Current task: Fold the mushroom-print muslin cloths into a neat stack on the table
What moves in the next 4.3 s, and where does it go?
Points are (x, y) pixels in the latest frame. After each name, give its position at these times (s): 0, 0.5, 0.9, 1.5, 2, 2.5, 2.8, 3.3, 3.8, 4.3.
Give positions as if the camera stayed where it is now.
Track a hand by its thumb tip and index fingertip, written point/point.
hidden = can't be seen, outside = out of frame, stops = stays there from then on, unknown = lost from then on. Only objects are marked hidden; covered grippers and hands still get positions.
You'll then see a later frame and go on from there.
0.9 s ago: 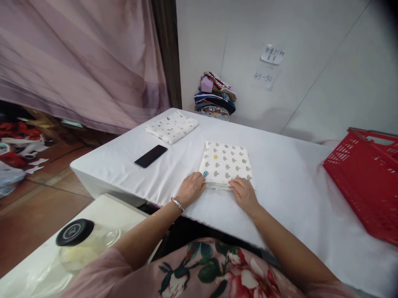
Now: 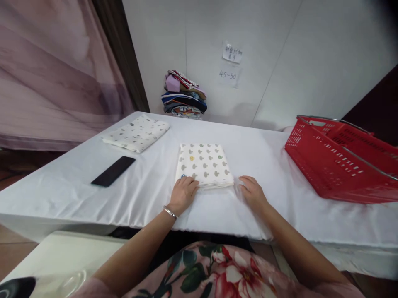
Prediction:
left hand: (197, 187)/(198, 185) (197, 187)/(199, 184) (196, 187)/(199, 184) (197, 187)/(199, 184) (220, 184)/(219, 181) (222, 182)/(222, 181) (221, 182)/(221, 182) (223, 185)/(223, 181) stops
right hand: (240, 185)/(237, 180) (233, 184)/(230, 180) (233, 182)/(230, 181) (233, 182)/(229, 179) (233, 181)/(225, 176) (232, 181)/(228, 176) (234, 180)/(228, 176) (234, 185)/(229, 178) (232, 183)/(230, 177) (235, 181)/(231, 176)

